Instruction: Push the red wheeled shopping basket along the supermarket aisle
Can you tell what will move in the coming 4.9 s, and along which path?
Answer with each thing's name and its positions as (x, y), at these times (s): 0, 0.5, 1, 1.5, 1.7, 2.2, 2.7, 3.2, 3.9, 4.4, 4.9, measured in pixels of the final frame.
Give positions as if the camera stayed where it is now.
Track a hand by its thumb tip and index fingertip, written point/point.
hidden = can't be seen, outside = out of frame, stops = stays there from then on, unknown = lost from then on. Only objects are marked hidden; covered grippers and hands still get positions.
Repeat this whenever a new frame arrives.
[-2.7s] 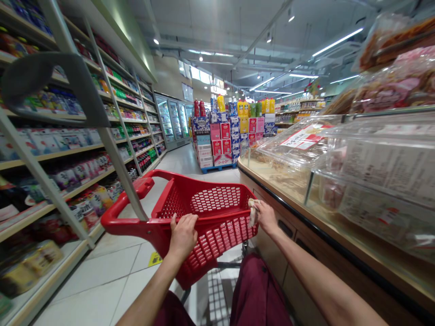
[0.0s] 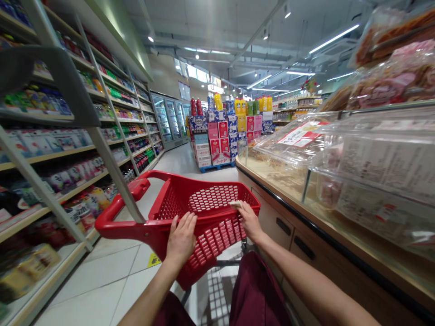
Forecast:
red wheeled shopping basket with flag pole: (197, 223) (197, 220) (195, 217) (195, 227) (198, 221) (195, 222) (189, 215) (189, 221) (186, 221) (177, 219) (178, 220)
crumpled white wiping cloth: (236, 205) (233, 203) (229, 200) (126, 142) (137, 180) (173, 221) (190, 202) (214, 191) (222, 186) (195, 197) (196, 203)
left hand: (192, 232)/(199, 217) (192, 232)/(199, 216) (137, 226)/(135, 212) (153, 228)/(150, 214) (152, 227)/(142, 220) (154, 224)/(145, 222) (161, 206)/(167, 204) (161, 201)/(159, 195) (175, 208)/(177, 199) (201, 206)/(200, 192) (187, 201)/(192, 194)

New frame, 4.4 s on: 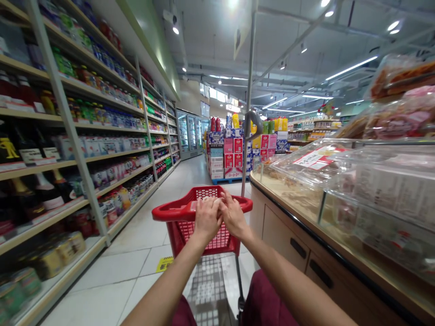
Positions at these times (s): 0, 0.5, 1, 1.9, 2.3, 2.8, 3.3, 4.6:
red wheeled shopping basket with flag pole: (204, 220) (203, 221) (202, 221) (201, 220) (200, 217) (201, 220) (206, 222) (207, 230)
crumpled white wiping cloth: (220, 203) (218, 209) (189, 205) (223, 209) (221, 206) (180, 202) (188, 205) (218, 224)
left hand: (223, 212)/(223, 200) (212, 206)/(216, 200) (197, 201)/(200, 199) (211, 205)/(214, 202) (212, 203)/(216, 199) (190, 204)/(192, 199) (184, 205)/(185, 206) (218, 226)/(222, 218)
right hand: (223, 202)/(223, 187) (230, 203)/(229, 189) (227, 203)/(227, 189) (227, 205)/(227, 189) (226, 203)/(227, 187) (230, 204)/(229, 190) (233, 205)/(230, 199) (261, 203)/(258, 205)

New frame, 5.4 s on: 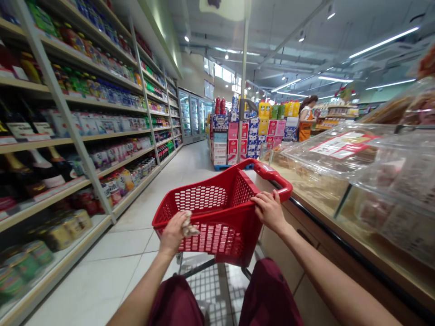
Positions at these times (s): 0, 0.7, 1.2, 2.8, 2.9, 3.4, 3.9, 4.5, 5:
crumpled white wiping cloth: (188, 224) (206, 204) (271, 180) (295, 185) (304, 188) (237, 201) (267, 188) (249, 200) (291, 179)
left hand: (183, 223)/(188, 216) (200, 209)/(204, 200) (205, 221)/(205, 208) unknown
right hand: (255, 204)/(250, 200) (257, 200)/(252, 196) (272, 190)/(266, 180) (267, 191)/(266, 189) (276, 188)/(275, 187) (244, 201)/(241, 202) (265, 197)/(261, 195) (259, 204)/(253, 202) (278, 192)/(273, 189)

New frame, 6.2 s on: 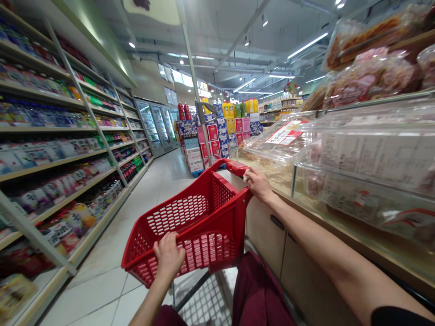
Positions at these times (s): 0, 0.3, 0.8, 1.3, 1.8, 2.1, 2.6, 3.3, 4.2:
crumpled white wiping cloth: (247, 176) (249, 182) (248, 182) (238, 192) (230, 197) (220, 204) (204, 215) (213, 217) (188, 230)
left hand: (176, 247)/(177, 235) (174, 249)/(176, 236) (174, 249)/(176, 235) (175, 248)/(176, 234) (171, 249)/(174, 235) (195, 226)/(193, 212) (205, 216)/(208, 213) (205, 227)/(210, 216) (182, 240)/(189, 228)
right hand: (249, 178)/(244, 176) (252, 189)/(246, 178) (246, 192)/(239, 188) (245, 196)/(239, 195) (240, 200)/(233, 200) (232, 208)/(221, 200) (248, 203)/(236, 191) (234, 210)/(225, 203) (238, 206)/(231, 202)

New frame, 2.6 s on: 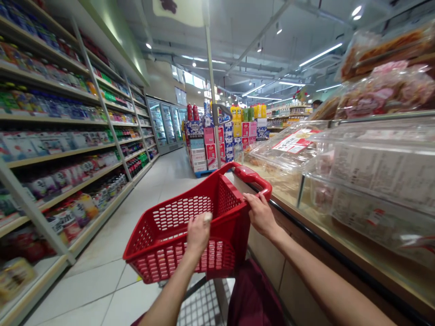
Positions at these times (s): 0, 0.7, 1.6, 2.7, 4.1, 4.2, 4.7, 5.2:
crumpled white wiping cloth: (207, 217) (215, 221) (190, 231) (176, 233) (226, 201) (228, 198) (254, 179) (222, 204)
left hand: (208, 219)/(210, 216) (206, 230)/(213, 219) (182, 241)/(191, 230) (177, 237)/(181, 227) (186, 233)/(186, 233) (186, 234)/(186, 234) (190, 232)/(192, 234) (201, 233)/(201, 232)
right hand: (252, 210)/(241, 196) (237, 216)/(229, 207) (242, 211)/(235, 207) (243, 208)/(236, 206) (237, 206)/(228, 202) (236, 206)/(228, 203) (247, 189)/(241, 187) (228, 206)/(222, 207)

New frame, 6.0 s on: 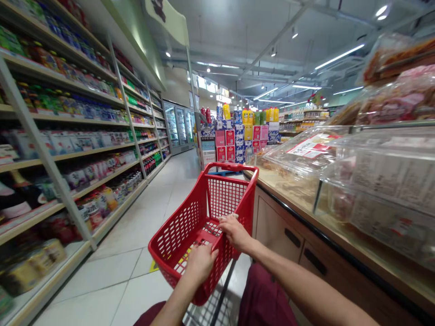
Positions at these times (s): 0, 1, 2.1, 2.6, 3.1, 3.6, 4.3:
red wheeled shopping basket with flag pole: (205, 226) (215, 217) (211, 212) stops
crumpled white wiping cloth: (222, 221) (232, 232) (235, 225) (225, 233) (221, 231) (244, 222) (243, 223)
left hand: (216, 248)/(213, 252) (198, 243)/(197, 247) (200, 253)/(208, 241) stops
right hand: (227, 226)/(218, 227) (232, 241)/(225, 232) (229, 238)/(223, 230) (231, 242)/(224, 230) (230, 241)/(222, 232) (241, 236)/(234, 225) (241, 235)/(234, 224)

